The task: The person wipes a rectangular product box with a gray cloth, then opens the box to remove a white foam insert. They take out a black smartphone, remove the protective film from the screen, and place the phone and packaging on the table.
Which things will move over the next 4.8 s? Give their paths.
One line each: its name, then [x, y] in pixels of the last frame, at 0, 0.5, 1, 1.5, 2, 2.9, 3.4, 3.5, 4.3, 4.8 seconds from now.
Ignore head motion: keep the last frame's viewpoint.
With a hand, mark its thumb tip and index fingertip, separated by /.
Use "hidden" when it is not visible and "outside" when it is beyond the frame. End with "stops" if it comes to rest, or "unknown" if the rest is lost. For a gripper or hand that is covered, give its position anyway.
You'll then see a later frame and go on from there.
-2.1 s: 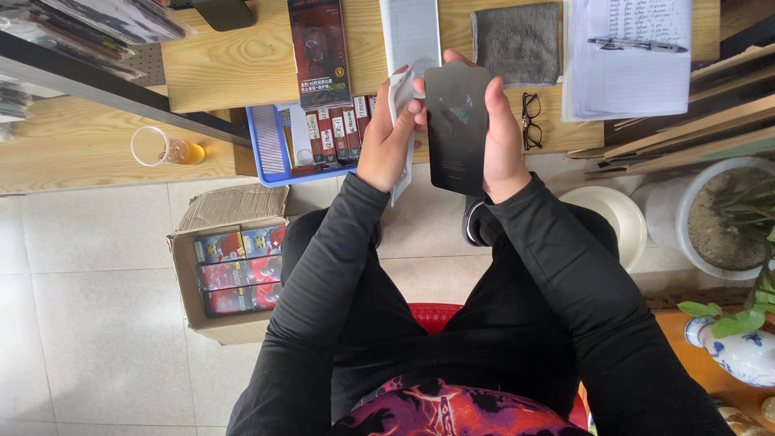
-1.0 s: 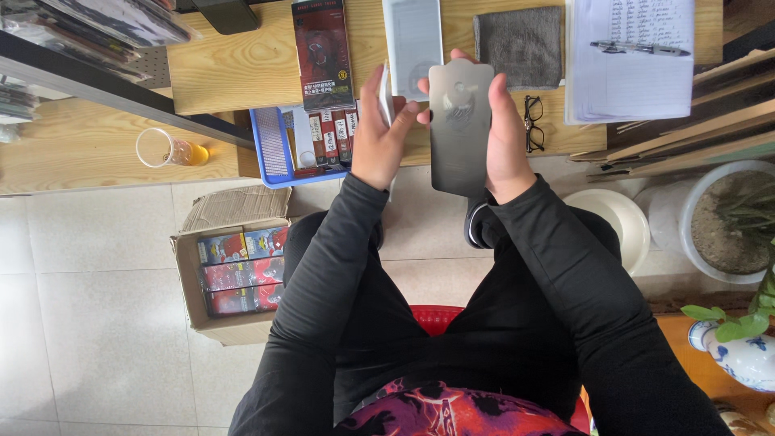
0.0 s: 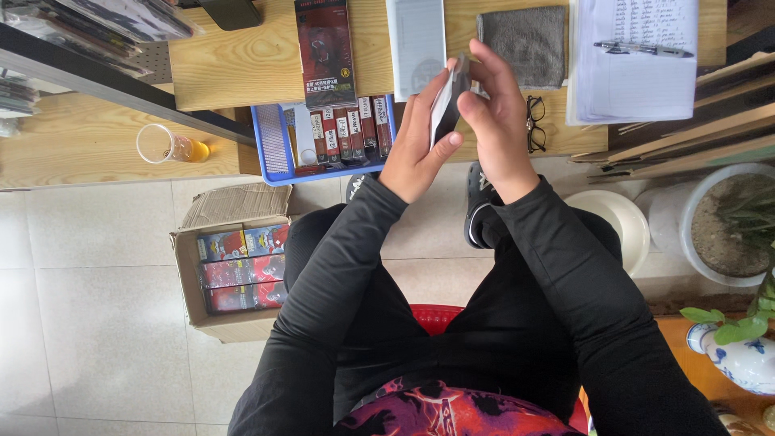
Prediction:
black glass screen protector: [452, 103] [396, 102] [403, 108] [406, 109] [407, 105] [405, 103] [404, 103] [404, 103] [452, 96] [485, 108]
white translucent sleeve: [440, 111] [399, 142] [401, 145] [402, 145] [401, 145] [401, 142] [401, 142] [401, 142] [434, 114] [429, 125]
left hand: [454, 140]/[443, 78] [357, 102]/[416, 87] [367, 114]/[415, 94] [361, 113]/[386, 95] [363, 112]/[398, 95] [369, 104]/[426, 94] [370, 98]/[430, 91] [370, 98]/[428, 91] [440, 122]/[455, 89] [426, 114]/[417, 135]
right hand: [466, 101]/[472, 50] [450, 111]/[431, 98] [444, 121]/[440, 123] [445, 120]/[444, 124] [446, 117]/[444, 121] [446, 114]/[443, 118] [444, 115]/[438, 116] [443, 116]/[438, 116] [444, 111]/[472, 49] [513, 83]/[520, 24]

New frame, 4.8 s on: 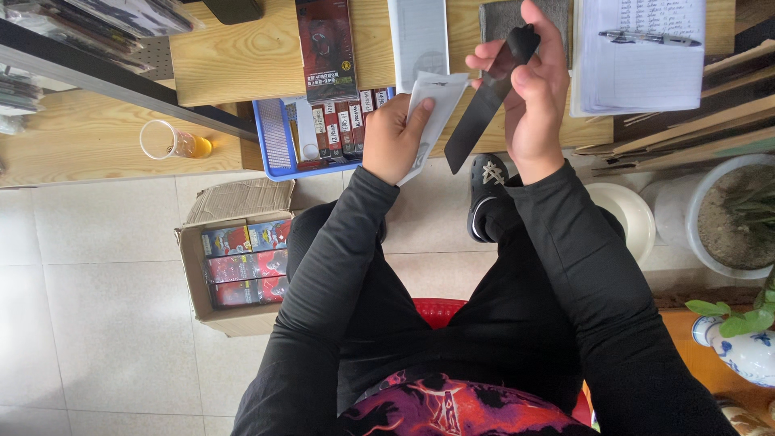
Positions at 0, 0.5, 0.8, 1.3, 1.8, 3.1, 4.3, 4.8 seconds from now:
black glass screen protector: [487, 101] [471, 110] [471, 109] [530, 59] [522, 62] hidden hidden hidden
white translucent sleeve: [431, 119] [430, 128] [427, 145] [436, 128] [438, 114] [425, 143] [428, 144] [389, 121]
left hand: [428, 107]/[419, 128] [439, 127]/[435, 119] [444, 121]/[445, 107] [435, 115]/[406, 135] [435, 117]/[415, 134] [430, 106]/[433, 102] [428, 106]/[427, 109] [341, 61]/[356, 84]
right hand: [516, 74]/[523, 14] [500, 77]/[500, 23] [501, 73]/[497, 27] [585, 38]/[574, 11] [571, 39]/[569, 22] [435, 125]/[429, 82] [444, 111]/[443, 97] [398, 177]/[397, 184]

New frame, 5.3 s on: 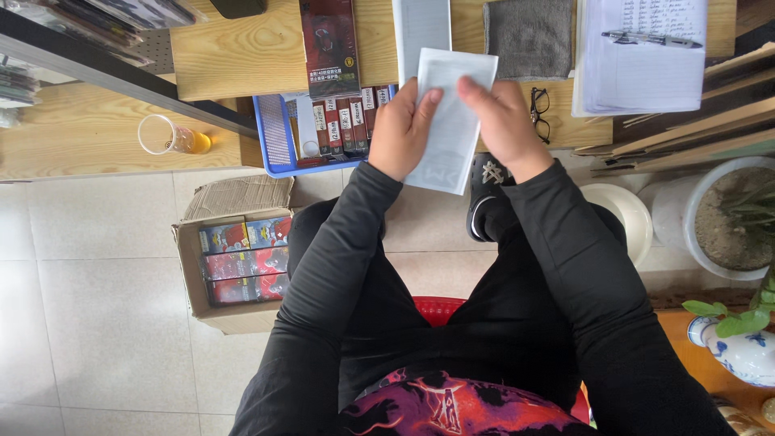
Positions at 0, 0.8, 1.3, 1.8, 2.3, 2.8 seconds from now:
white translucent sleeve: [451, 121] [435, 141] [422, 120] [401, 66] [325, 44] [330, 36]
left hand: [436, 98]/[419, 118] [432, 96]/[422, 119] [388, 70]/[382, 108] [382, 77]/[352, 45] [326, 77]/[321, 52] [353, 86]/[330, 55]
right hand: [461, 89]/[451, 106] [454, 87]/[472, 116] [416, 145]/[417, 147] [411, 132]/[409, 159] [416, 145]/[425, 153] [416, 150]/[422, 148]

